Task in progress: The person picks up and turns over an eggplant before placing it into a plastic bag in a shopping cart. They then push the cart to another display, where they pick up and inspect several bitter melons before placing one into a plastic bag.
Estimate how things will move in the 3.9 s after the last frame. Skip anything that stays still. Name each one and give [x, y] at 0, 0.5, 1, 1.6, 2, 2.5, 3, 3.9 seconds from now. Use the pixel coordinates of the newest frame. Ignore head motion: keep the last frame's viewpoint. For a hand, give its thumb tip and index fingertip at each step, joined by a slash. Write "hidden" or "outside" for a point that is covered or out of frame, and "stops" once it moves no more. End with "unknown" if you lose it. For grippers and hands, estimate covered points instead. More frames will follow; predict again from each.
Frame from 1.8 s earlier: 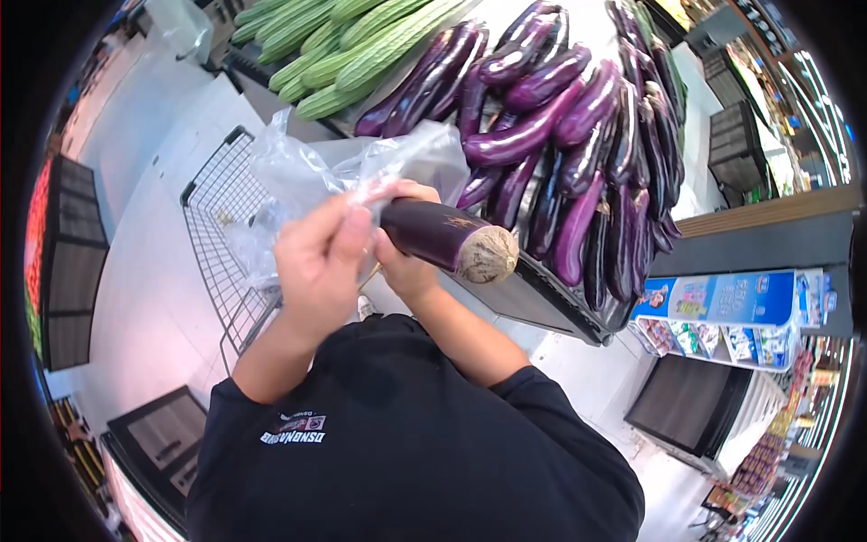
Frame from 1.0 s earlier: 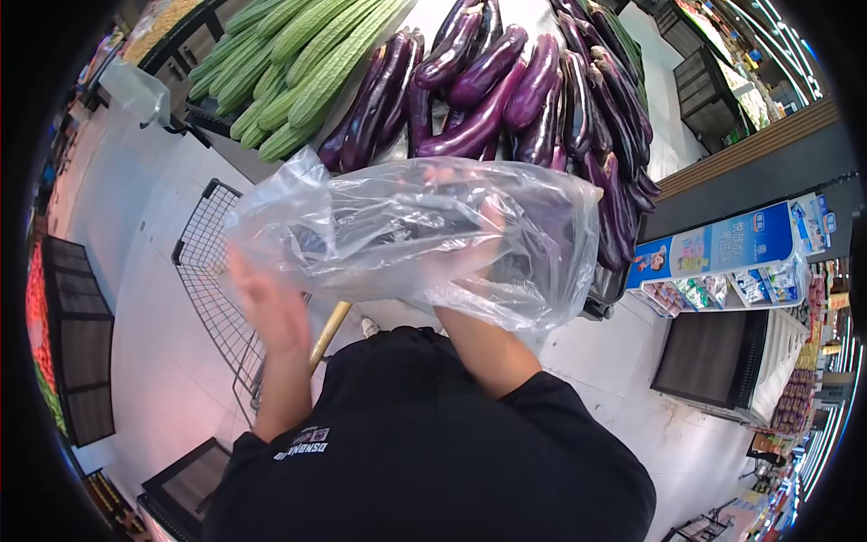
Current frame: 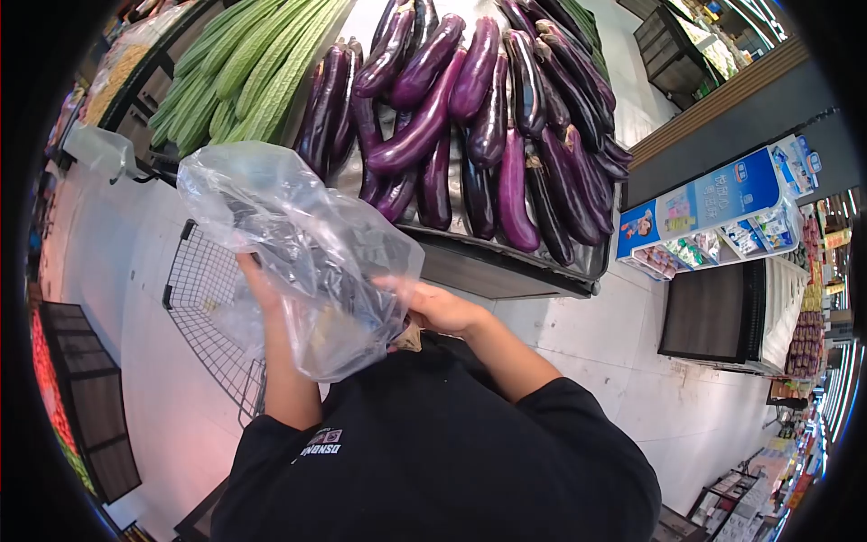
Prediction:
long purple eggplant: [325, 278] [386, 309] [300, 371] [212, 342] [269, 303] [308, 299] [293, 295] [293, 295]
clear plastic bag: [301, 257] [388, 279] [298, 356] [226, 331] [271, 294] [301, 290] [284, 290] [284, 290]
wire shopping cart: [226, 312] [226, 312] [226, 312] [224, 335] [214, 324] [219, 309] [219, 314] [236, 338]
left hand: [239, 236]/[272, 209] [292, 270]/[335, 237] [249, 345]/[272, 319] [233, 337]/[242, 333] [291, 291]/[301, 292] [323, 287]/[331, 296] [305, 301]/[299, 305] [274, 364]/[268, 357]
right hand: [390, 302]/[368, 282] [401, 352]/[389, 265] [399, 337]/[387, 300] [329, 313]/[319, 277] [342, 319]/[333, 290] [348, 317]/[338, 297] [351, 316]/[340, 299] [322, 309]/[321, 299]

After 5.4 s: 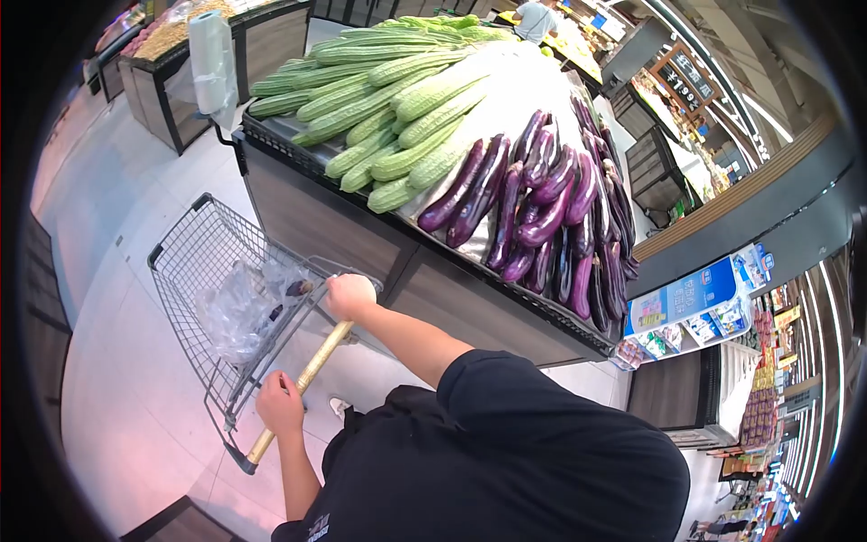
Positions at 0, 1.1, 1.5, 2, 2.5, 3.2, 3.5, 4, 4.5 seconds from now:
long purple eggplant: [289, 285] [221, 233] [215, 222] [208, 206] [206, 199] [203, 182] [206, 175] [215, 164] [221, 146]
clear plastic bag: [282, 276] [214, 226] [206, 213] [200, 199] [202, 191] [199, 175] [202, 167] [212, 154] [219, 137]
wire shopping cart: [244, 305] [183, 238] [175, 221] [164, 203] [160, 188] [159, 161] [165, 149] [178, 133] [188, 114]
left hand: [283, 376]/[281, 377] [182, 299]/[182, 304] [162, 278]/[162, 285] [155, 250]/[153, 257] [148, 230]/[147, 235] [140, 208]/[140, 210] [142, 197]/[141, 199] [148, 179]/[148, 180] [147, 151]/[148, 153]
right hand: [333, 299]/[338, 297] [236, 238]/[240, 240] [218, 224]/[222, 227] [214, 208]/[218, 209] [207, 198]/[213, 201] [189, 186]/[194, 189] [186, 180]/[191, 182] [189, 166]/[194, 167] [196, 147]/[200, 148]

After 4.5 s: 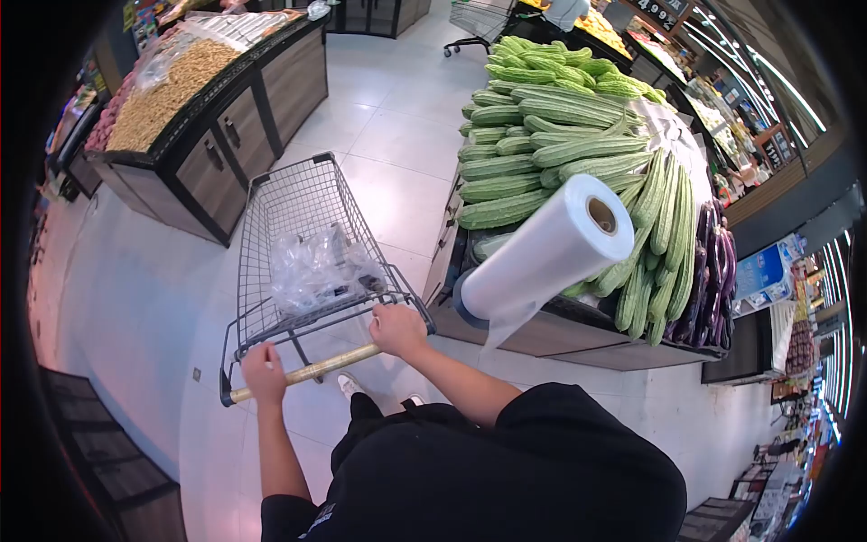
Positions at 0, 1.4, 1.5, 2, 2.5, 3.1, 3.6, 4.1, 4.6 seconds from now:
long purple eggplant: [367, 279] [369, 212] [371, 207] [377, 194] [381, 177] [388, 156] [403, 134] [414, 117] [426, 100]
clear plastic bag: [360, 270] [370, 209] [372, 204] [379, 193] [386, 182] [394, 165] [407, 146] [415, 126] [429, 112]
wire shopping cart: [312, 264] [325, 188] [329, 181] [340, 165] [350, 148] [359, 129] [377, 109] [389, 93] [407, 78]
left hand: [270, 349]/[271, 349] [236, 242]/[233, 251] [238, 233]/[235, 241] [245, 204]/[241, 212] [261, 183]/[256, 191] [284, 151]/[278, 159] [297, 129]/[291, 136] [310, 107]/[304, 114] [332, 89]/[326, 94]
right hand: [375, 322]/[380, 318] [384, 239]/[397, 235] [383, 234]/[395, 230] [384, 219]/[396, 216] [390, 208]/[402, 206] [399, 184]/[412, 183] [410, 159]/[423, 159] [416, 134]/[428, 134] [430, 114]/[441, 115]

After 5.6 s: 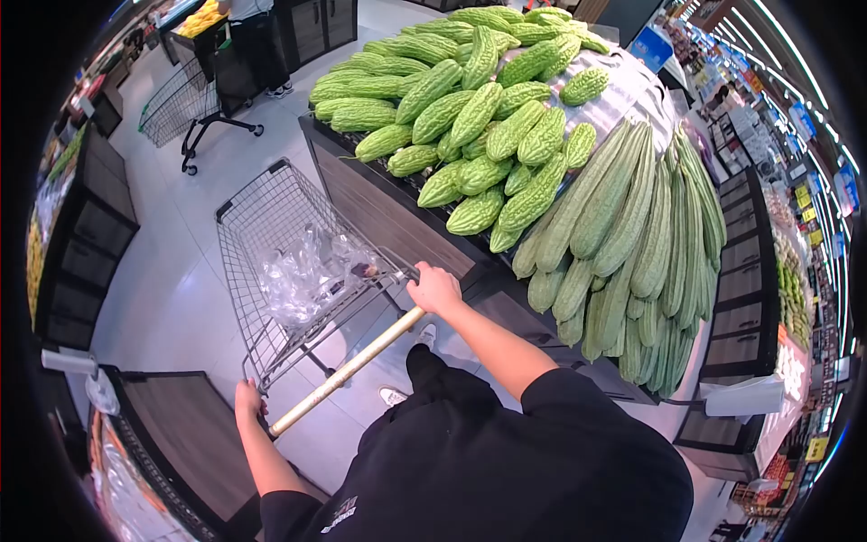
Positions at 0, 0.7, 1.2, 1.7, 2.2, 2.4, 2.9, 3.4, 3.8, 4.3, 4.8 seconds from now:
long purple eggplant: [359, 268] [344, 221] [317, 193] [299, 170] hidden hidden hidden hidden hidden hidden hidden
clear plastic bag: [351, 259] [332, 214] [309, 188] [293, 168] [303, 134] stops
wire shopping cart: [301, 274] [298, 214] [262, 183] [249, 158] [290, 91] [311, 91] [303, 89] [292, 83] [298, 86] [304, 65] [304, 65]
darker green bitter melon: [542, 138] [542, 138] [542, 138] [542, 138] [542, 138] [542, 138] [545, 129] [543, 140] [555, 113] [483, 99] [427, 76]
left hand: [250, 377]/[254, 387] [233, 334]/[233, 348] [211, 297]/[211, 308] [197, 261]/[192, 268] [330, 146]/[333, 136] [345, 146]/[347, 137] [346, 139]/[347, 132] [336, 127]/[339, 131] [336, 127]/[338, 132] [336, 93]/[333, 98] [390, 75]/[393, 25]
right hand: [411, 284]/[421, 268] [371, 234]/[374, 227] [343, 201]/[344, 193] [325, 175]/[323, 168] [383, 106]/[384, 90] [517, 105]/[533, 94] [528, 109]/[558, 108] [524, 104]/[552, 113] [543, 71]/[561, 84] [498, 59]/[480, 41] [447, 38]/[423, 37]

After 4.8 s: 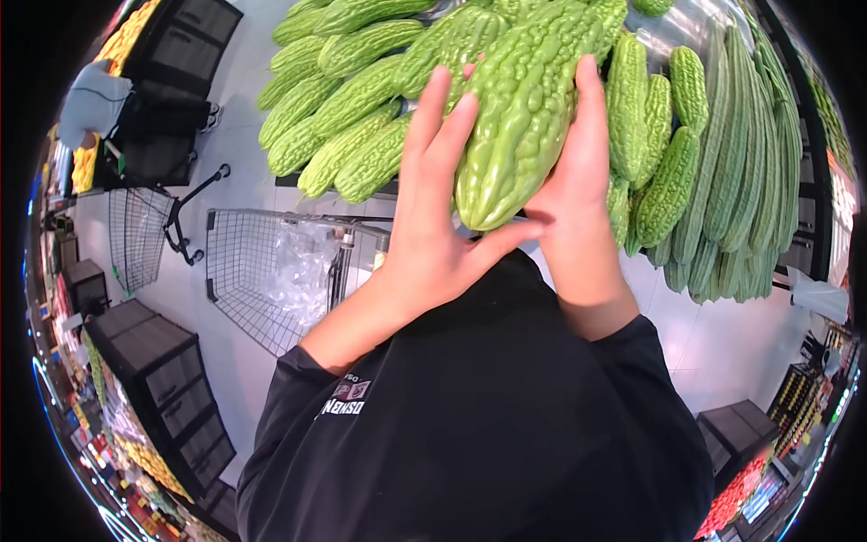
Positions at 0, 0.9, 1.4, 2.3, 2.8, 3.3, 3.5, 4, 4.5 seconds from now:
darker green bitter melon: [526, 115] [522, 99] [526, 86] [482, 115] [472, 132] [477, 129] [497, 103] [679, 111] [672, 107]
left hand: [538, 234]/[460, 91] [534, 180]/[470, 66] [485, 187]/[411, 104] [482, 202]/[417, 119] [408, 197]/[500, 182] [468, 220]/[504, 174] [518, 223]/[460, 136] [496, 248]/[495, 191] [493, 255]/[489, 206]
right hand: [589, 60]/[498, 46] [576, 53]/[509, 40] [484, 124]/[562, 53] [445, 169]/[519, 54] [504, 67]/[464, 75] [515, 79]/[503, 54] [491, 167]/[535, 70] [669, 110]/[691, 92] [666, 102]/[688, 86]

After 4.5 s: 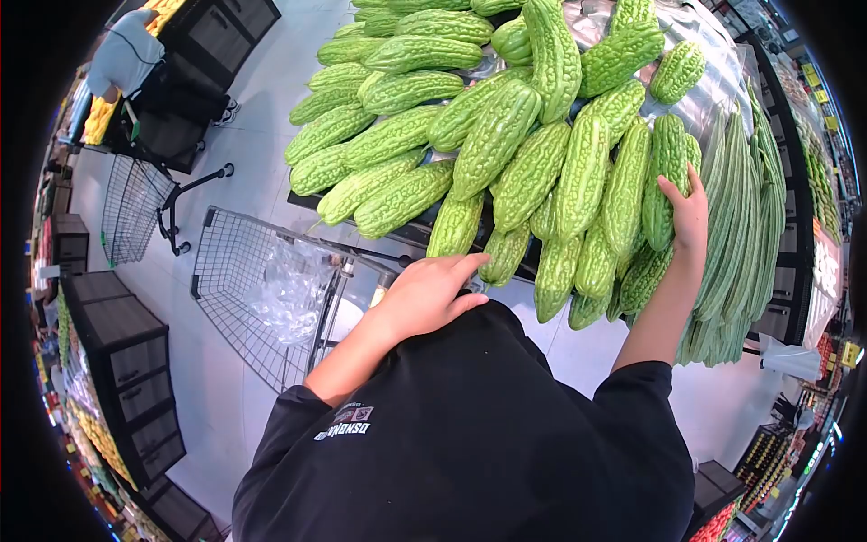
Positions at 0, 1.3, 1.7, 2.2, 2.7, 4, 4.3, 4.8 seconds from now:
darker green bitter melon: [665, 182] [696, 163] stops
plump green bitter melon: [496, 137] [516, 162] [604, 217] [660, 234] [663, 244] [674, 246] [677, 251] [697, 243]
pale ridged bitter melon: [583, 175] [583, 175] [583, 175] [583, 175] [592, 158] [616, 209] [601, 220] [574, 221]
left hand: [482, 301]/[486, 255] [482, 137]/[514, 126] [600, 202]/[592, 184] [562, 192]/[542, 142] [610, 203]/[610, 152] [628, 203]/[633, 192] [600, 203]/[632, 205] [571, 199]/[617, 206]
right hand: [661, 177]/[683, 162] [621, 225]/[623, 188] [643, 194]/[598, 169] [686, 229]/[661, 184] [692, 247]/[666, 200] [700, 246]/[671, 206] [703, 251]/[676, 212] [680, 255]/[726, 231]

